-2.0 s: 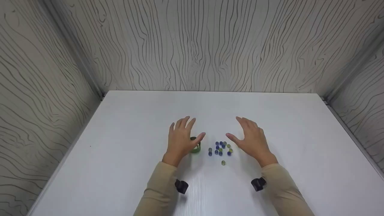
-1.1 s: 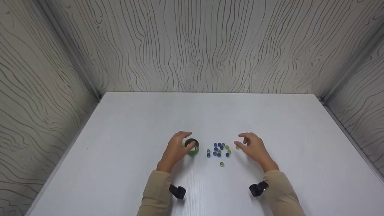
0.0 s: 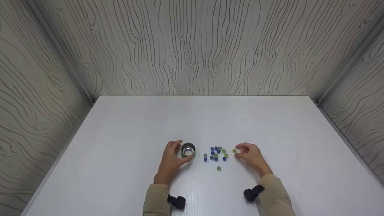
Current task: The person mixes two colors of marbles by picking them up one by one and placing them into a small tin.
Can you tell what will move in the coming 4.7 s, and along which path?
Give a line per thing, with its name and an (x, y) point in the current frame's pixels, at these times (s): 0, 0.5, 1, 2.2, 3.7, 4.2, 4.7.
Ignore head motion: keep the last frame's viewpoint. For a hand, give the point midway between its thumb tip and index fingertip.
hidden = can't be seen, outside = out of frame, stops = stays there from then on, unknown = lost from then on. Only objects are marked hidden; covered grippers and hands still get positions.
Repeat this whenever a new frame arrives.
yellow-green glass marble: (235, 151) (235, 151) (235, 151) (230, 146) (208, 145) (204, 146) (201, 148)
right hand: (240, 157) (239, 157) (239, 157) (234, 151) (213, 150) (208, 152) (205, 153)

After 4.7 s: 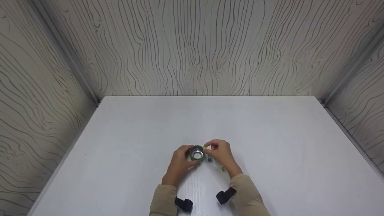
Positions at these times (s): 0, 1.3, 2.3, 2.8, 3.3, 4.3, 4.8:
right hand: (209, 153) (206, 157) (223, 162) (227, 172) stops

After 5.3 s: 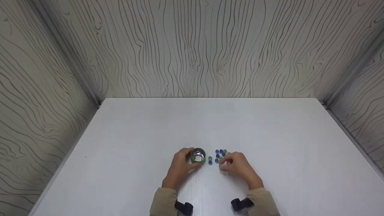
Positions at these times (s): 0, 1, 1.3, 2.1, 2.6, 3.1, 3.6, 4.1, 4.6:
yellow-green glass marble: (221, 166) (210, 159) (210, 158) (206, 154) (205, 153) (203, 153) (202, 153) (202, 154) hidden
right hand: (225, 172) (216, 165) (214, 163) (209, 160) stops

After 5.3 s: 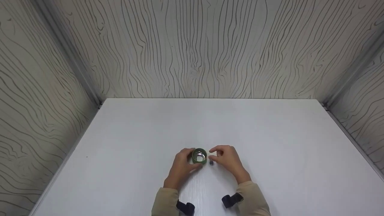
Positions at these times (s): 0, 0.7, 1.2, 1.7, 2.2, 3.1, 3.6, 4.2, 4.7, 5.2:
blue glass marble: hidden (231, 162) (231, 162) (231, 162) (231, 162) (231, 163) (231, 162) (230, 160) (226, 158) (219, 157)
right hand: (214, 160) (229, 157) (233, 163) (235, 166) (235, 167) (235, 168) (234, 168) (234, 165) (230, 164) (224, 163)

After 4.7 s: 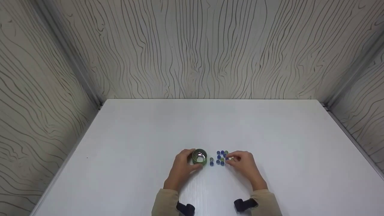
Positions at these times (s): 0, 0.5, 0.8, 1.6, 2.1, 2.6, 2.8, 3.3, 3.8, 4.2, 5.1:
blue glass marble: (227, 158) (220, 158) (216, 157) (212, 154) (210, 153) (207, 153) (206, 153) (204, 154) (203, 154) (200, 158) (200, 159)
right hand: (230, 164) (224, 164) (220, 163) (216, 159) (214, 158) (210, 158) (209, 158) (207, 159) (206, 159) (208, 159) (212, 163)

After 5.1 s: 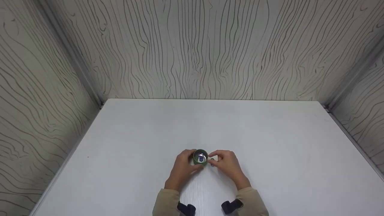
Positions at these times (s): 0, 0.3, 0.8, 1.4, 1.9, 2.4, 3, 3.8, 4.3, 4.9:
right hand: (213, 164) (214, 165) (215, 167) (215, 170) (216, 170) (218, 171) (217, 171) (216, 167) stops

